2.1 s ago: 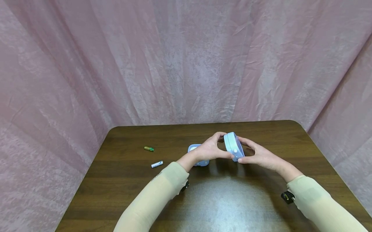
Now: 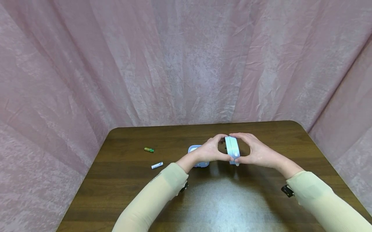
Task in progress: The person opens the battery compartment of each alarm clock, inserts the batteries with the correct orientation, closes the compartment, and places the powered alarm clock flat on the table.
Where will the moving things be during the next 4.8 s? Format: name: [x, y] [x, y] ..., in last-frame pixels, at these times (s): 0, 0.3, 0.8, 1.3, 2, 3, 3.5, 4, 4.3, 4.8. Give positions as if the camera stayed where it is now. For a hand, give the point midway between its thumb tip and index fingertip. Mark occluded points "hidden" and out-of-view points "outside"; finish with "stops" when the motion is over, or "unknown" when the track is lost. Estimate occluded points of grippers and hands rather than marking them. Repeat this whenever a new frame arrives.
light blue alarm clock: [232, 150] [233, 149] [236, 147] [236, 144] [237, 142] [234, 142] [233, 143] [233, 147] [234, 151] [235, 153]
light blue battery cover: hidden hidden hidden [231, 152] [233, 150] [235, 150] [235, 152] [235, 157] [236, 160] [236, 162]
right hand: [230, 147] [231, 146] [234, 143] [236, 140] [239, 139] [239, 141] [239, 140] [236, 144] [235, 148] [235, 152]

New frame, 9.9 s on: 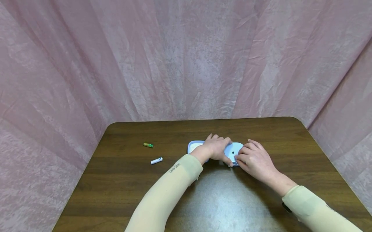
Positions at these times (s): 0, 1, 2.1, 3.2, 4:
light blue battery cover: [235, 161] [235, 160] [245, 154] [264, 158] [264, 160]
right hand: [234, 159] [235, 158] [247, 152] [266, 158] [266, 161]

